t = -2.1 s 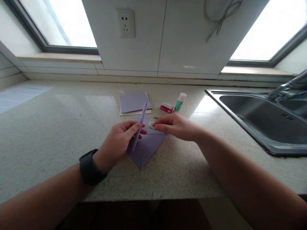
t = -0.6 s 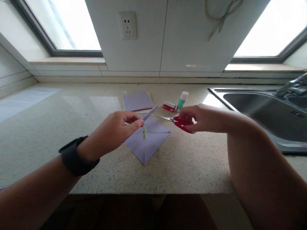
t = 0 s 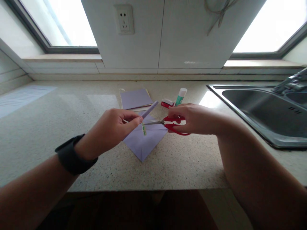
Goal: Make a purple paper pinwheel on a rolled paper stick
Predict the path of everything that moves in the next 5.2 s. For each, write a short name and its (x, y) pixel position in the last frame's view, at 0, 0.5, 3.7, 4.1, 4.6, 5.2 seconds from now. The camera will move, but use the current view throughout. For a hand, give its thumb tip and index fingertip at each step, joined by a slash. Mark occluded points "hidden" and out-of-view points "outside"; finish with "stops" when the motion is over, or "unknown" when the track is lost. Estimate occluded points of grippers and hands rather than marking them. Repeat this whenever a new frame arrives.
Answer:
rolled purple paper stick: (141, 118) (144, 119) (135, 121) (135, 119) (131, 119) (133, 135)
red-handled scissors: (166, 122) (165, 124) (174, 122) stops
left hand: (143, 119)/(144, 124) (144, 121)/(145, 124) (136, 126)/(132, 126) (135, 126)/(132, 127) (131, 124)/(132, 126) (130, 138)/(140, 144)

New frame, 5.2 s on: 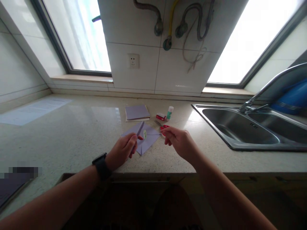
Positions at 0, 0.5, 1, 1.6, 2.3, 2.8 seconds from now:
rolled purple paper stick: (138, 134) (136, 134) (134, 141) (134, 141) (116, 136) (114, 134)
small roll of tape: (145, 134) (147, 131) (175, 128) stops
left hand: (137, 135)/(142, 141) (137, 134)/(140, 140) (136, 133)/(140, 140) (136, 142)/(130, 148) (122, 127)/(115, 135) (119, 124)/(116, 131)
right hand: (165, 131)/(161, 133) (148, 130)/(152, 132) (176, 127)/(177, 128) (183, 120)/(183, 125) (185, 118)/(185, 121) (196, 113)/(191, 124)

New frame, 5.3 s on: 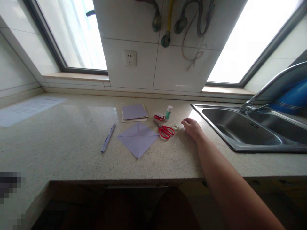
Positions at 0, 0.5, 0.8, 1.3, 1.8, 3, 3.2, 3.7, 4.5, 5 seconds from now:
right hand: (182, 120)/(183, 120) (183, 123)/(182, 124) (183, 121)/(183, 122) (176, 119)/(173, 119) (162, 116)/(160, 116) (163, 113)/(162, 110) (163, 111)/(160, 109) (161, 114)/(160, 111) (162, 116)/(161, 117) (159, 117)/(159, 117)

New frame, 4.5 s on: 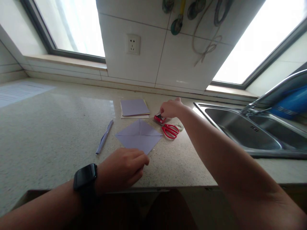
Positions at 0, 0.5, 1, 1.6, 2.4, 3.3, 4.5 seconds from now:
left hand: (140, 167)/(145, 168) (141, 167)/(145, 168) (141, 168)/(144, 168) (141, 167)/(145, 168) (130, 139)/(133, 138) (137, 150)/(137, 149) (132, 138)/(134, 140)
right hand: (165, 114)/(164, 115) (162, 116)/(162, 115) (163, 116)/(162, 113) (163, 115)/(161, 115) (159, 129)/(157, 130) (159, 132)/(159, 132) (152, 140)/(152, 138)

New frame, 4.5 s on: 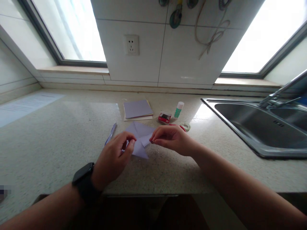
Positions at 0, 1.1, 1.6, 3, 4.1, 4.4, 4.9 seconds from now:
purple paper square with diagonal cuts: (139, 139) (139, 138) (140, 137) (139, 138) (137, 149) (136, 151) (135, 151)
left hand: (133, 142)/(135, 144) (138, 142)/(143, 135) (145, 145)/(142, 131) (141, 139)/(140, 129) (146, 146)/(143, 147) (145, 148)/(144, 147) (145, 150)/(144, 149)
right hand: (154, 143)/(154, 142) (167, 136)/(167, 134) (156, 137)/(155, 135) (152, 146)/(152, 145) (147, 146)/(148, 144) (146, 148)/(147, 146) (146, 149)/(147, 147)

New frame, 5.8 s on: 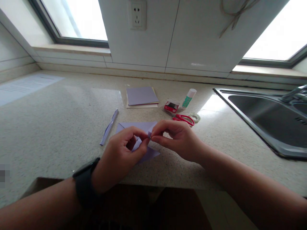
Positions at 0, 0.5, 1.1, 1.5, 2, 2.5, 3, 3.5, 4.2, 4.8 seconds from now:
purple paper square with diagonal cuts: (139, 141) (139, 140) (146, 145) (148, 143) (151, 143) (152, 142) (153, 141) (150, 149) (149, 151) (149, 151)
left hand: (149, 140)/(147, 140) (147, 140)/(146, 140) (146, 139)/(147, 139) (142, 140)/(141, 139) (146, 153)/(148, 149) (148, 157)/(153, 146) (150, 160)/(156, 147) (145, 170)/(153, 156) stops
right hand: (151, 140)/(152, 138) (152, 140)/(153, 139) (156, 140)/(157, 139) (162, 141)/(162, 140) (160, 146)/(159, 145) (160, 145)/(160, 145) (175, 127)/(176, 128) (177, 129)/(179, 130) (174, 134)/(177, 135) (173, 132)/(174, 133)

